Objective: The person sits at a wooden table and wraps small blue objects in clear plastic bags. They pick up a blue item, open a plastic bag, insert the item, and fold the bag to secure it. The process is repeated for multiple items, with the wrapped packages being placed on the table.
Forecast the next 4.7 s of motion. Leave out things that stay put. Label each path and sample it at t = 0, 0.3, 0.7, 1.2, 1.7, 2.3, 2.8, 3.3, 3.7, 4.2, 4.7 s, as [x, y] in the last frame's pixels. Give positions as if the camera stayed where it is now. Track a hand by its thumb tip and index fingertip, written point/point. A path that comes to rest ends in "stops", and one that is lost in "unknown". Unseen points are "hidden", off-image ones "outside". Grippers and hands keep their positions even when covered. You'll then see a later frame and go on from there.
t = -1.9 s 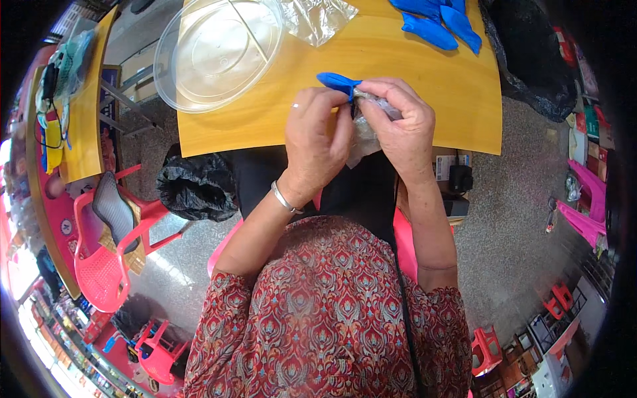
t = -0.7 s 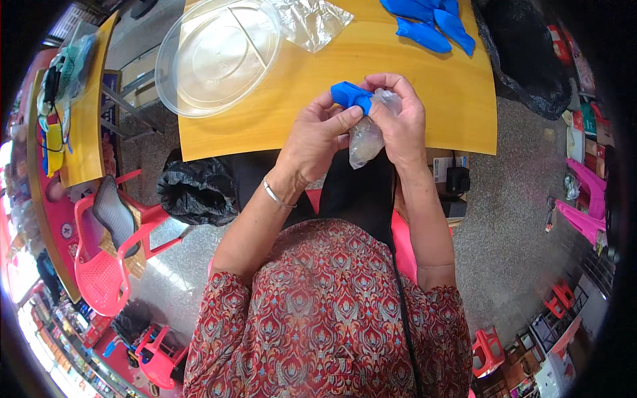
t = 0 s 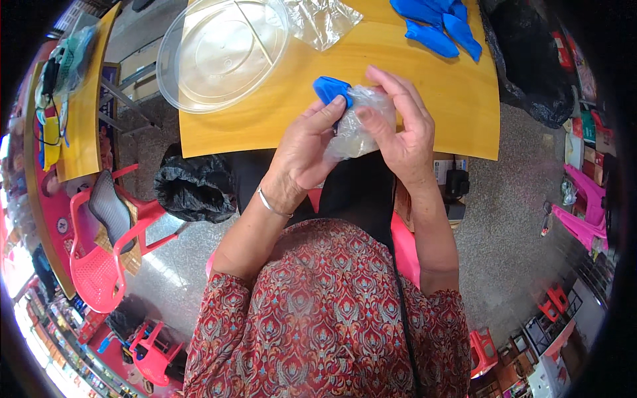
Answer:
blue fish-shaped fabric pouch: [332, 92] [337, 90] [347, 95] [355, 83] [352, 82] [346, 74] [353, 76] [345, 71] [357, 68] [338, 59] [322, 72]
small clear plastic bag of filling: [359, 124] [357, 133] [363, 139] [358, 126] [353, 132] [354, 116] [358, 120] [357, 115] [359, 104] [354, 100] [350, 98]
left hand: [335, 97]/[353, 98] [326, 98]/[355, 100] [341, 109]/[363, 108] [349, 105]/[345, 87] [349, 107]/[343, 96] [337, 83]/[330, 76] [344, 84]/[338, 77] [338, 76]/[331, 75] [344, 79]/[339, 80] [333, 76]/[333, 83] [328, 85]/[331, 93]
right hand: [360, 108]/[369, 87] [362, 119]/[365, 106] [362, 111]/[365, 92] [358, 90]/[364, 85] [354, 82]/[367, 82] [355, 86]/[358, 87] [359, 85]/[364, 89] [356, 92]/[356, 86] [362, 86]/[366, 69] [353, 70]/[354, 63] [336, 105]/[337, 82]

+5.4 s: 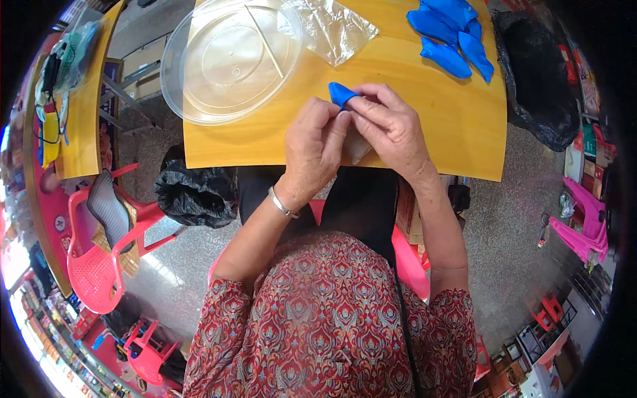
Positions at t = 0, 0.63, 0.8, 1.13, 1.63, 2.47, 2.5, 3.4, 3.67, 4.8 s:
blue fish-shaped fabric pouch: [340, 95] [345, 93] [343, 96] [335, 106] [331, 105] [309, 103] [309, 104] [301, 114] [294, 114] [288, 133]
small clear plastic bag of filling: [356, 143] [362, 131] [365, 134] [357, 146] [353, 131] [330, 126] [329, 127] [317, 132] [336, 134] [368, 121]
left hand: [347, 117]/[340, 116] [356, 111]/[352, 90] [354, 117]/[351, 99] [347, 123]/[341, 104] [339, 121]/[321, 98] [296, 124]/[297, 113] [295, 124]/[298, 115] [286, 126]/[286, 120] [298, 124]/[277, 93] [261, 127]/[275, 123]
right hand: [356, 118]/[348, 97] [361, 108]/[361, 90] [362, 111]/[368, 87] [349, 166]/[354, 110] [358, 134]/[343, 106] [336, 129]/[331, 113] [336, 127]/[331, 112] [327, 126]/[321, 115] [334, 125]/[329, 113] [380, 110]/[373, 97]

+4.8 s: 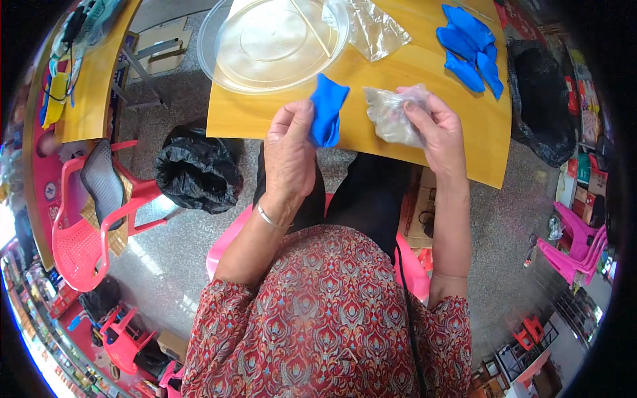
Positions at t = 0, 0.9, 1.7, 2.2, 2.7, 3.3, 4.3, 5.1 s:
blue fish-shaped fabric pouch: [326, 110] [331, 81] stops
small clear plastic bag of filling: [395, 115] [420, 128] [409, 120] [412, 115] [409, 119] [421, 109] [410, 139] [394, 141]
left hand: [298, 103]/[310, 103] [425, 128]/[424, 96] [400, 116]/[408, 101] [376, 85]/[398, 79] [390, 103]/[410, 83] [397, 100]/[414, 100] [388, 113]/[405, 117] [395, 124]/[398, 113]
right hand: [407, 107]/[401, 95] [441, 106]/[433, 95] [437, 113]/[434, 107] [441, 123]/[437, 100] [443, 111]/[444, 102] [429, 113]/[421, 107] [432, 149]/[422, 128] [419, 129]/[416, 114]

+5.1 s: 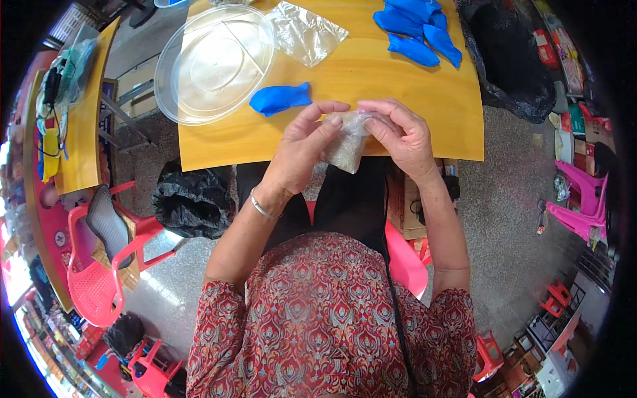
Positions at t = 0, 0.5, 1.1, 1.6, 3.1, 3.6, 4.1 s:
small clear plastic bag of filling: [346, 139] [357, 118] [348, 107] [350, 120] [331, 129] [338, 128] [332, 126]
left hand: [340, 122]/[346, 111] [344, 106]/[336, 92] [326, 76]/[327, 70] [330, 93]/[329, 85] [315, 135]/[320, 114] [326, 126]/[330, 118] [309, 115]/[319, 114]
right hand: [370, 121]/[364, 107] [364, 96]/[362, 89] [372, 99]/[369, 89] [359, 113]/[365, 104] [341, 147]/[339, 116] [353, 117]/[340, 108] [344, 127]/[342, 107]

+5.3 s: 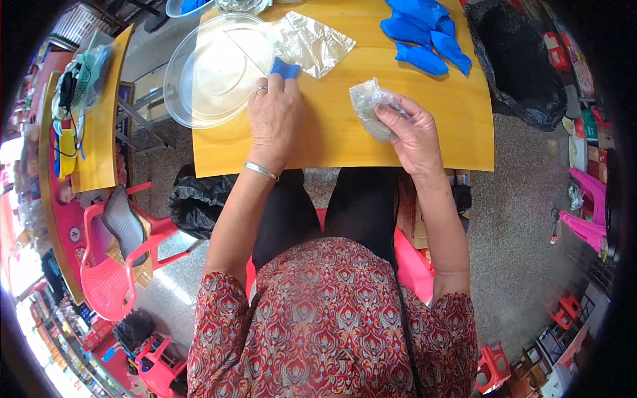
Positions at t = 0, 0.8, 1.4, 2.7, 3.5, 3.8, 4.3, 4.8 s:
blue fish-shaped fabric pouch: [285, 70] [294, 86] [320, 90] [342, 101] [338, 88] [333, 85] [339, 88] [339, 89]
small clear plastic bag of filling: [373, 108] [377, 108] [377, 115] [371, 123] [371, 123] [371, 123] [372, 119] [383, 108]
left hand: [293, 95]/[288, 94] [300, 103]/[295, 102] [317, 108]/[312, 103] [333, 105]/[333, 105] [323, 104]/[319, 99] [320, 103]/[319, 99] [335, 106]/[331, 105] [337, 110]/[332, 105]
right hand: [379, 110]/[372, 97] [401, 96]/[403, 80] [375, 112]/[378, 88] [356, 99]/[361, 96] [343, 101]/[351, 96] [372, 116]/[374, 83] [370, 121]/[371, 107] [379, 99]/[380, 88]

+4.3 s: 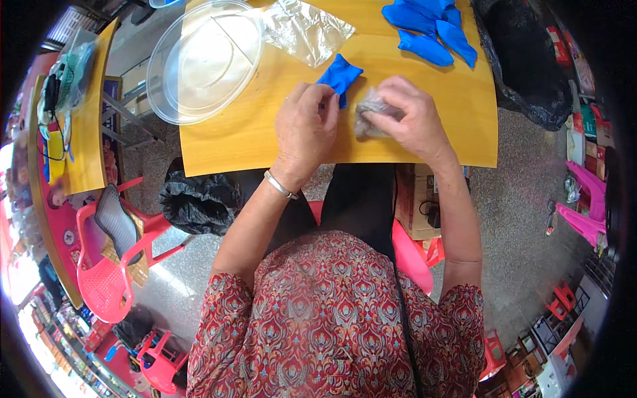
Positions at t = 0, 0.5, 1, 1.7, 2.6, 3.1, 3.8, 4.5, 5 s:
blue fish-shaped fabric pouch: [338, 78] [338, 79] [334, 72] [345, 76] [343, 107] [338, 112] [315, 103] [327, 101] [331, 102]
small clear plastic bag of filling: [375, 113] [387, 102] [360, 96] [364, 101] [375, 104] [372, 110] [348, 121] [357, 118] [346, 148]
left hand: [334, 98]/[329, 97] [336, 102]/[331, 96] [328, 97]/[325, 96] [334, 102]/[330, 97] [339, 110]/[349, 100] [344, 123]/[345, 104] [319, 117]/[324, 93] [330, 120]/[337, 103] [339, 128]/[337, 108]
right hand: [371, 115]/[373, 99] [382, 91]/[383, 79] [342, 105]/[351, 84] [347, 98]/[355, 87] [350, 105]/[361, 87] [350, 116]/[349, 86] [342, 127]/[341, 104] [337, 110]/[346, 96] [337, 95]/[350, 99]

